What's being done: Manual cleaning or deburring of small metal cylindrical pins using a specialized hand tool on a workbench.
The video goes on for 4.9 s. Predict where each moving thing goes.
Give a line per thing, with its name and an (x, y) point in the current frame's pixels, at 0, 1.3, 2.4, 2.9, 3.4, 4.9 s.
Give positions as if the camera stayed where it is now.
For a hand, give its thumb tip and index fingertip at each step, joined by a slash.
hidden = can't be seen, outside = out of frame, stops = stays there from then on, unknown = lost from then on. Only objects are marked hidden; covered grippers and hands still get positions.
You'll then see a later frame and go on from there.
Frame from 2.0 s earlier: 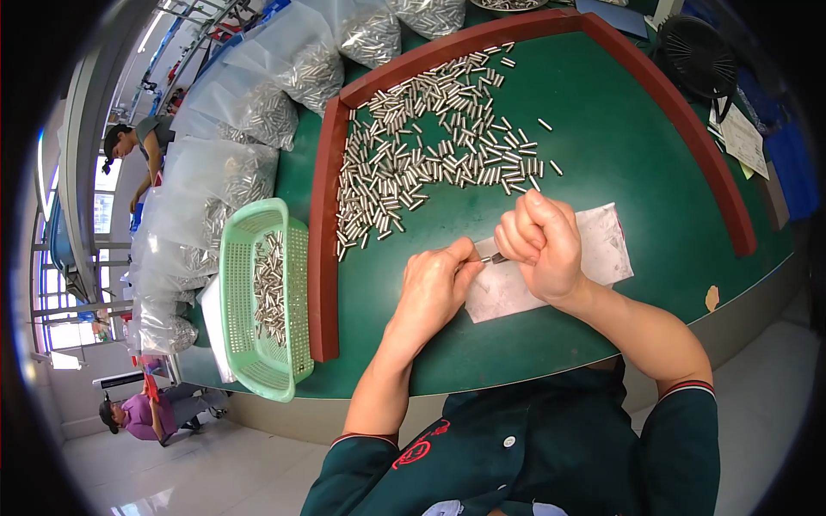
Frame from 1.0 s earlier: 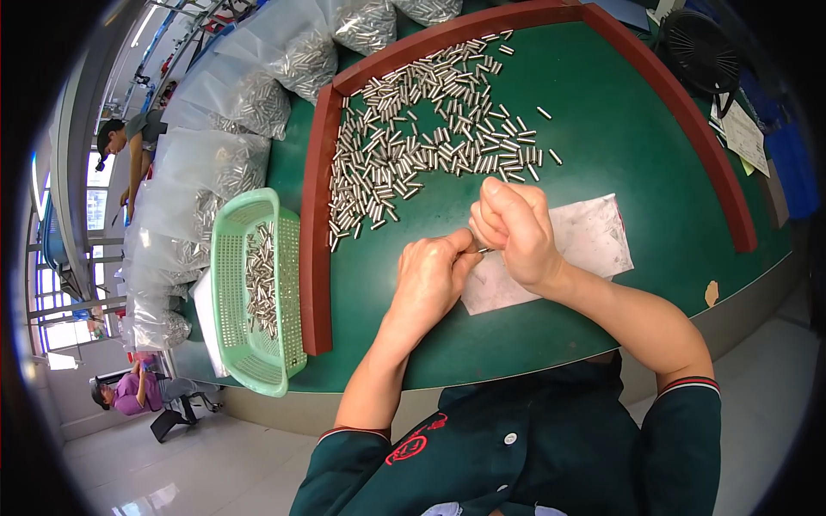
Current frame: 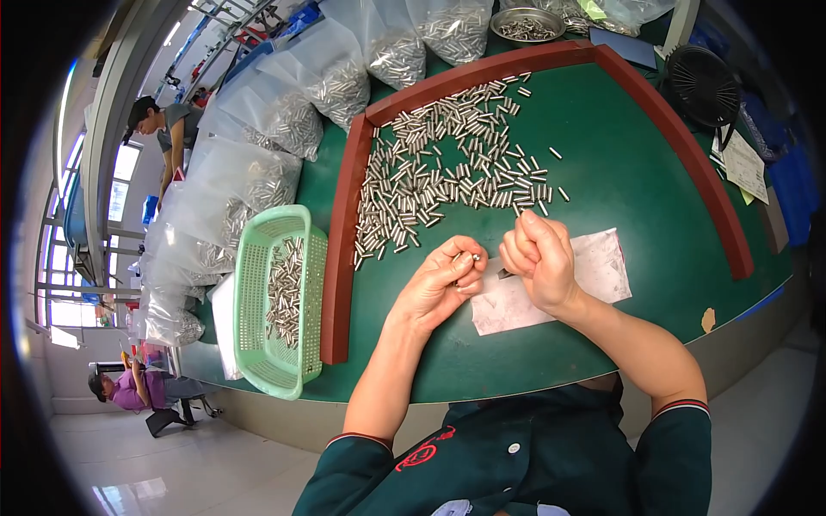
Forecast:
small silver metal pins: hidden hidden hidden hidden (462, 241) (486, 282)
left hand: (465, 256)/(471, 252) (349, 241)/(342, 243) (435, 247)/(433, 238) (440, 250)/(438, 246) (459, 248)/(457, 239) (478, 288)/(476, 279)

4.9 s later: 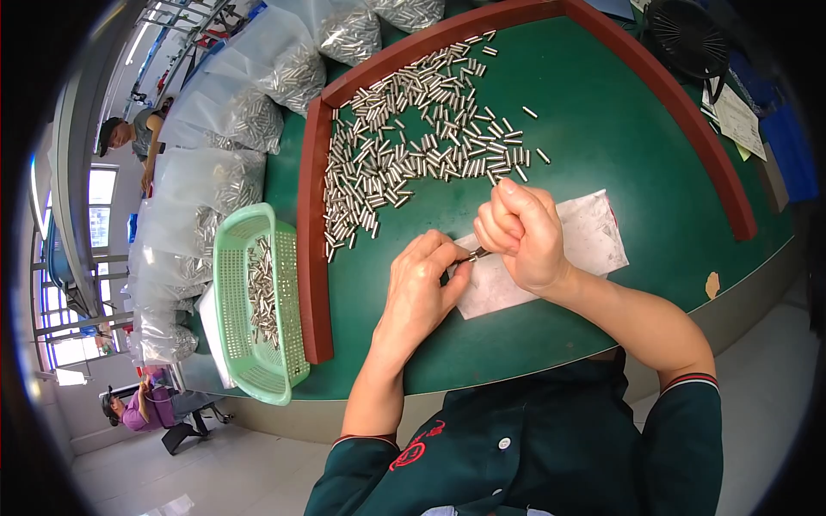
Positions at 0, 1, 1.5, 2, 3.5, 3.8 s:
small silver metal pins: (467, 259) (468, 255) (468, 255) (469, 256) (469, 246) (455, 238)
left hand: (459, 267)/(456, 258) (460, 264)/(458, 257) (460, 264)/(458, 257) (462, 265)/(460, 256) (466, 253)/(464, 244) (457, 244)/(453, 238)

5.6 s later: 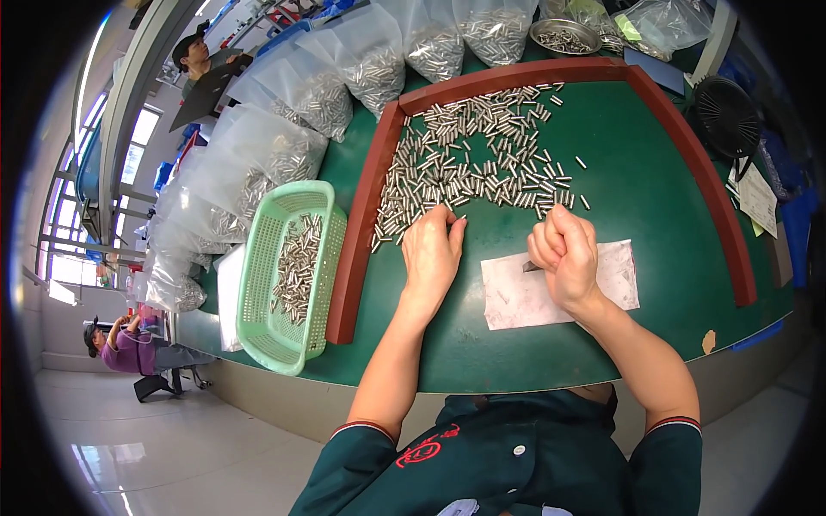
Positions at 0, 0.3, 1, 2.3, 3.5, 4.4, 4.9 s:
small silver metal pins: hidden (465, 230) (479, 243) hidden hidden hidden hidden
small silver metal pins: hidden hidden hidden (480, 227) (491, 230) (513, 275) (511, 275)
left hand: (457, 223)/(445, 228) (452, 226)/(453, 228) (474, 233)/(487, 236) (467, 235)/(465, 229) (490, 236)/(489, 229) (502, 283)/(501, 277) (501, 281)/(498, 276)

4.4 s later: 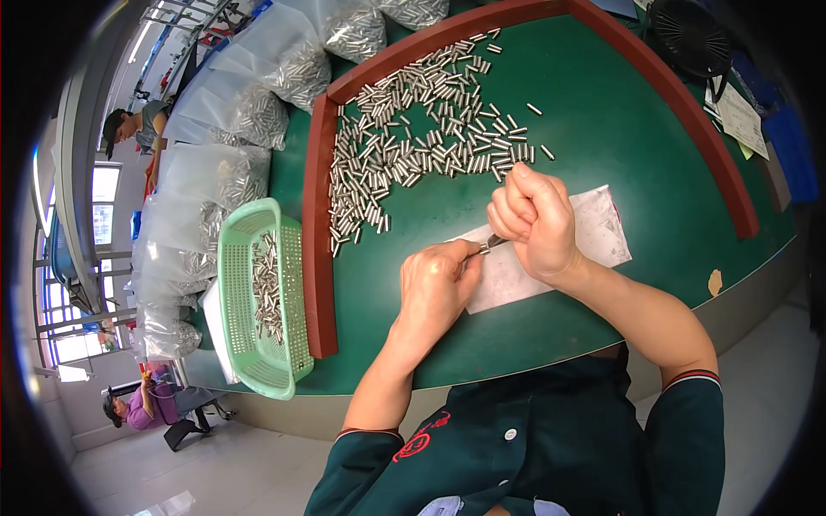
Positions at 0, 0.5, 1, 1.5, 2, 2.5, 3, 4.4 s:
small silver metal pins: (481, 249) (480, 249) (480, 250) (480, 251) (476, 246) (479, 245) (478, 247) (460, 238)
left hand: (473, 259)/(470, 253) (472, 257)/(467, 252) (472, 258)/(467, 251) (471, 259)/(469, 254) (452, 247)/(450, 244) (468, 253)/(463, 245) (469, 252)/(463, 251) (458, 239)/(463, 230)

